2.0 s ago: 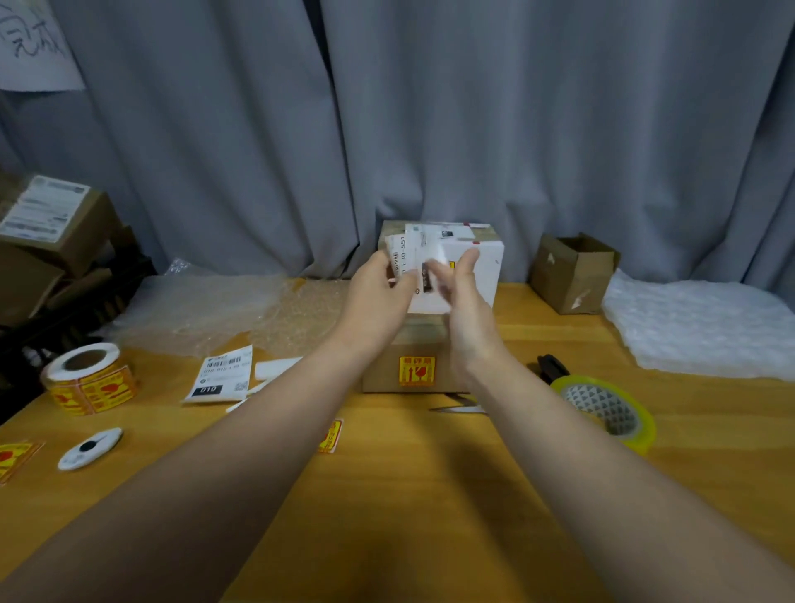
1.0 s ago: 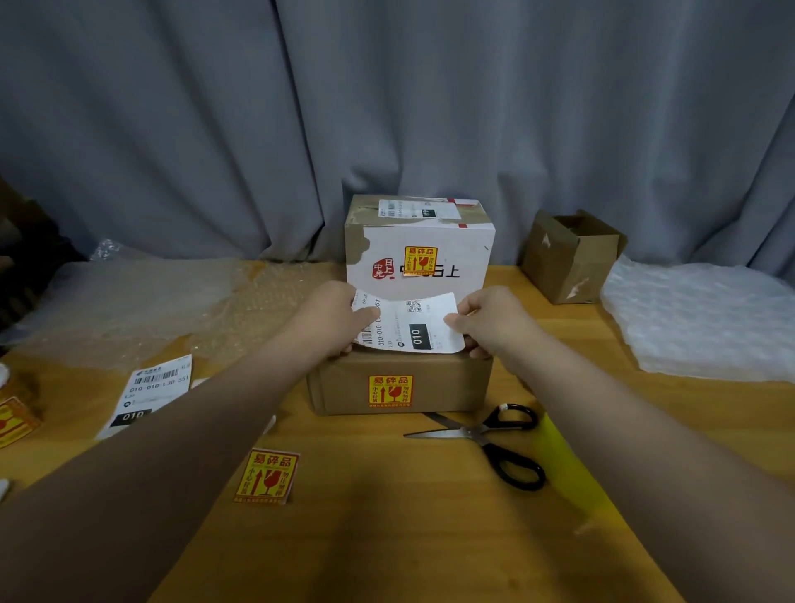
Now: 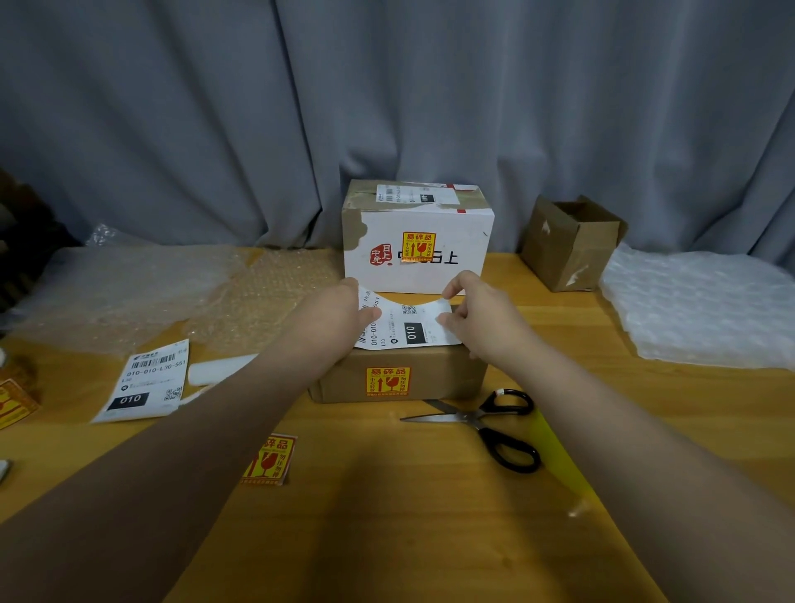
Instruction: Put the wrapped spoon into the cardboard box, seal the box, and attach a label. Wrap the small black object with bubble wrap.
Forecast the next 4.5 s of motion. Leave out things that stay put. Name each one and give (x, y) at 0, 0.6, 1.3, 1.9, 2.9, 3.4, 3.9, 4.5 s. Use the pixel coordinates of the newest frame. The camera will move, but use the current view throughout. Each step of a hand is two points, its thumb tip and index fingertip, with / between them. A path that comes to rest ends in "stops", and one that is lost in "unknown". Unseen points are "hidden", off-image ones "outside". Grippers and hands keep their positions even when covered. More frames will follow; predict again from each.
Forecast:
white shipping label: (405, 324) (392, 324) (387, 326) (406, 329) (411, 303) (420, 269) (415, 267) (422, 268)
sealed brown cardboard box: (397, 366) (397, 366) (397, 366) (413, 359) (410, 333) (418, 292) stops
left hand: (375, 302)/(356, 289) (374, 305)/(357, 293) (358, 302)/(342, 312) (321, 311)/(313, 306) (391, 317)/(376, 306) (387, 289)/(393, 258) (381, 282)/(380, 268) (301, 353)/(283, 348)
right hand: (439, 307)/(442, 292) (374, 341)/(415, 292) (363, 379)/(410, 293) (294, 385)/(331, 293) (418, 335)/(445, 283) (433, 294)/(458, 253) (431, 294)/(450, 253) (390, 321)/(385, 319)

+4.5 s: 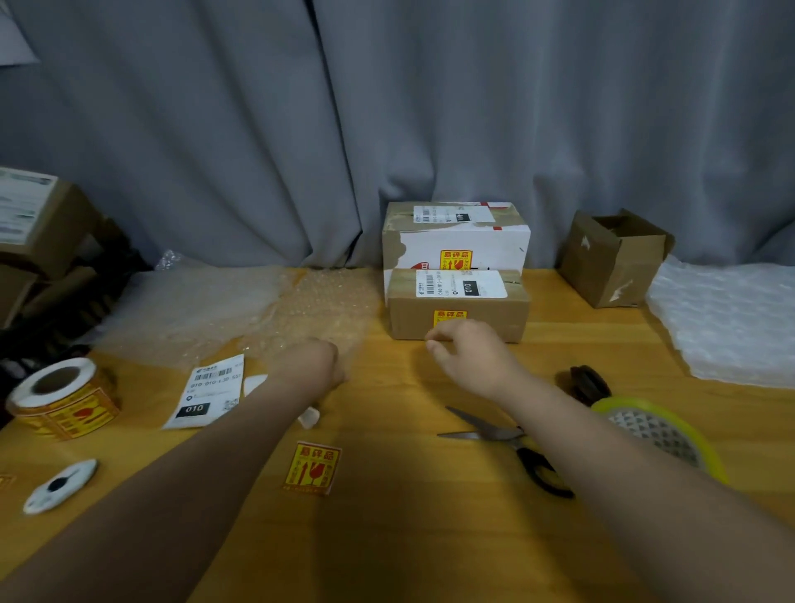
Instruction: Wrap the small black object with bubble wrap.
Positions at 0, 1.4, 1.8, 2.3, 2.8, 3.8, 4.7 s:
small bubble wrap sheet: (317, 317) (453, 400) (454, 387) (442, 386) (436, 390) (450, 381) (449, 369)
small round black lid: (589, 383) (589, 383) (534, 388) (458, 396) (451, 442) (459, 435) (437, 431)
left hand: (344, 368)/(327, 363) (490, 481)/(487, 421) (492, 448)/(479, 392) (401, 396)/(409, 368) (406, 443)/(374, 441) (458, 456)/(461, 445) (459, 448)/(454, 414)
right hand: (429, 338)/(424, 336) (514, 388)/(520, 356) (561, 394)/(569, 365) (471, 378)/(456, 364) (463, 421)/(451, 406) (467, 442)/(452, 419) (435, 427)/(449, 380)

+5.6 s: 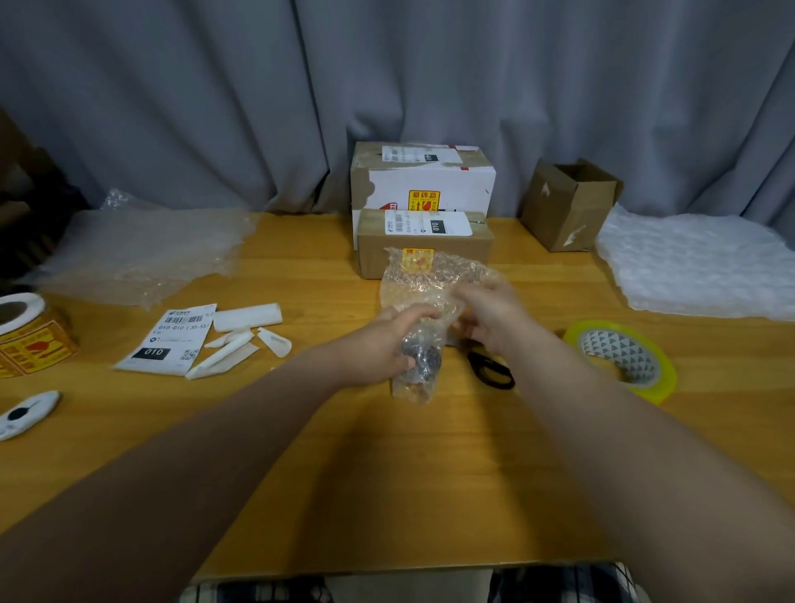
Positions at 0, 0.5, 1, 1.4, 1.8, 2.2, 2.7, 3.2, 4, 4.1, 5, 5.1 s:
small bubble wrap sheet: (425, 311) (420, 296) (423, 303) (429, 299) (432, 296) (431, 293) (426, 300) (431, 301) (443, 307) (440, 306) (438, 327) (435, 327)
small round black lid: (422, 361) (417, 353) (417, 366) (420, 364) (424, 361) (411, 341) (417, 352) (413, 349) hidden hidden (423, 355) (424, 357)
left hand: (413, 359)/(443, 311) (415, 360)/(419, 322) (396, 359)/(402, 358) (398, 381)/(408, 354) (410, 361)/(406, 358) (405, 321)/(398, 330) (394, 319)/(389, 321) (387, 322)/(383, 326) (425, 341)/(430, 330) (425, 344)/(432, 334) (443, 369)/(440, 336) (445, 373)/(441, 334)
right hand: (449, 292)/(469, 284) (440, 290)/(448, 280) (402, 383)/(404, 357) (404, 383)/(405, 340) (425, 397)/(418, 349) (412, 343)/(430, 355) (417, 318)/(426, 314) (392, 355)/(417, 327) (413, 352)/(410, 358) (421, 339)/(431, 359) (458, 318)/(477, 309) (451, 318)/(464, 309)

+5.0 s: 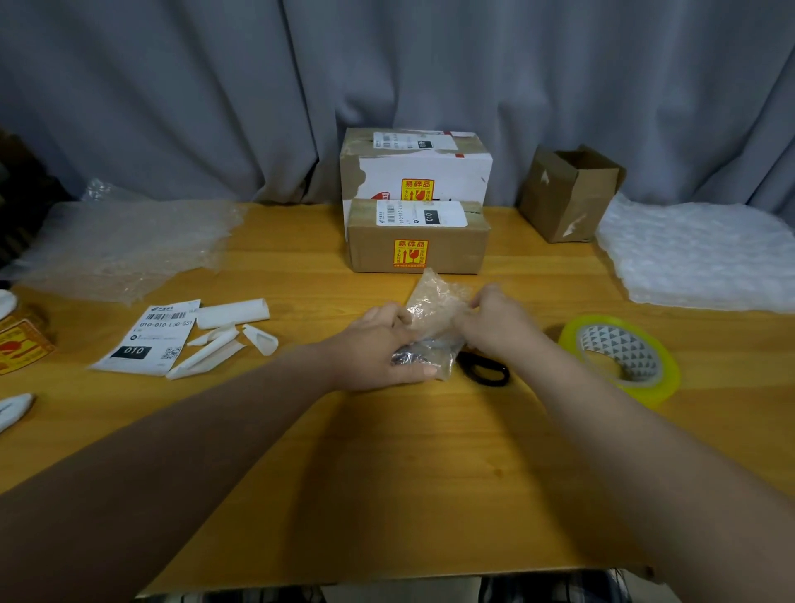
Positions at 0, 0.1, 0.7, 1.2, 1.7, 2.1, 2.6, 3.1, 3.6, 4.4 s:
small bubble wrap sheet: (431, 323) (428, 323) (418, 324) (420, 330) (416, 320) (409, 325) (407, 305) (405, 295) (396, 278) (424, 309)
small round black lid: (415, 353) (416, 355) (411, 359) (408, 350) (403, 341) (402, 356) hidden hidden hidden hidden
left hand: (436, 368)/(433, 332) (437, 372)/(434, 331) (430, 378)/(419, 351) (420, 369)/(425, 335) (414, 363)/(417, 337) (410, 375)/(416, 344) (416, 341)/(385, 309) (420, 285)/(413, 295) (395, 257)/(406, 265) (442, 309)/(436, 297)
right hand: (452, 314)/(472, 304) (444, 314)/(458, 304) (411, 317)/(424, 290) (418, 312)/(414, 316) (412, 313)/(425, 296) (397, 289)/(404, 286) (399, 284)/(402, 274) (411, 267)/(406, 265) (410, 268)/(399, 231) (421, 316)/(423, 316)

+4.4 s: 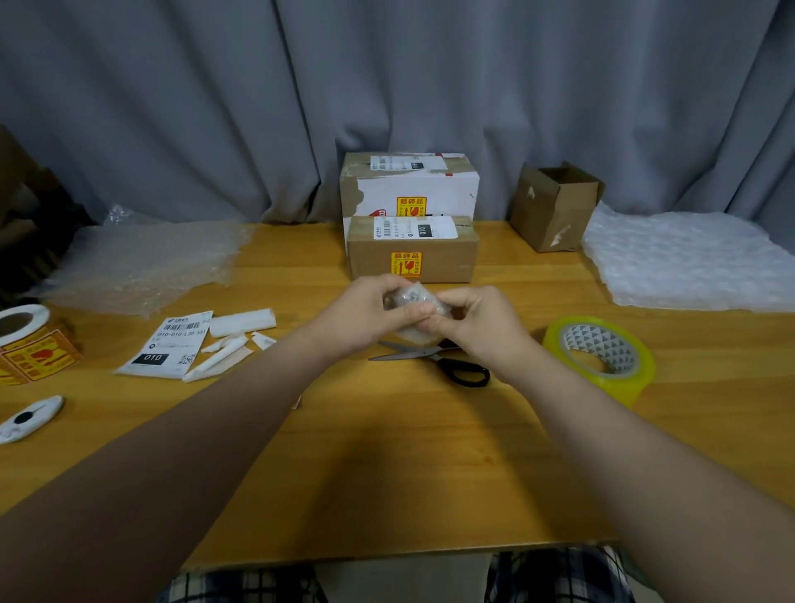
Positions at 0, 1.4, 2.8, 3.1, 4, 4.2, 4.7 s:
small bubble wrap sheet: (416, 311) (409, 323) (363, 361) (347, 329) (352, 360) (353, 303) (340, 310)
yellow packing tape roll: (599, 358) (497, 348) (395, 335) (399, 359) (407, 366) (402, 363) (393, 363)
left hand: (431, 309)/(427, 300) (405, 296)/(400, 307) (384, 315)/(379, 332) (364, 290)/(359, 294) (399, 343)/(392, 310) (390, 300)/(383, 285) (344, 289)/(347, 277)
right hand: (413, 317)/(416, 318) (481, 346)/(481, 289) (401, 331)/(403, 330) (408, 287)/(409, 290) (433, 277)/(428, 286) (444, 283)/(429, 276) (405, 313)/(405, 308)

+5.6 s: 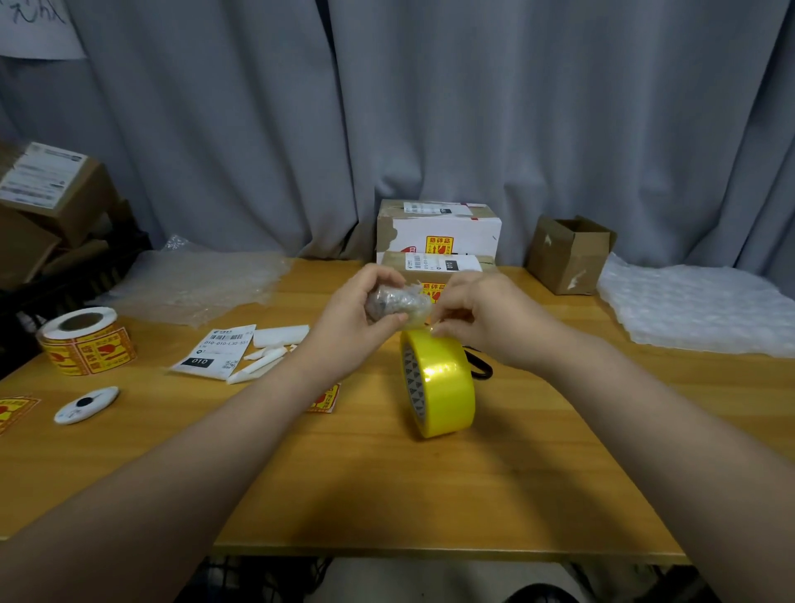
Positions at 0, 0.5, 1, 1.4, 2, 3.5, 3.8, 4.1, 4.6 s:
small bubble wrap sheet: (400, 303) (412, 313) (404, 318) (418, 293) (420, 320) (445, 307) (439, 323) (439, 325) (443, 312)
yellow packing tape roll: (437, 379) (435, 384) (434, 383) (438, 382) (448, 400) (415, 350) (419, 368) (418, 352) (416, 328)
left hand: (406, 314)/(408, 283) (404, 311)/(418, 293) (411, 291)/(405, 314) (428, 306)/(410, 282) (434, 356)/(420, 308) (455, 328)/(430, 254) (460, 347)/(441, 283) (442, 350)/(432, 270) (430, 330)/(423, 305)
right hand: (427, 333)/(429, 327) (425, 334)/(425, 334) (423, 336)/(422, 332) (433, 327)/(443, 323) (426, 329)/(446, 293) (452, 276)/(437, 284) (444, 283)/(449, 266) (406, 337)/(420, 324) (424, 311)/(426, 306)

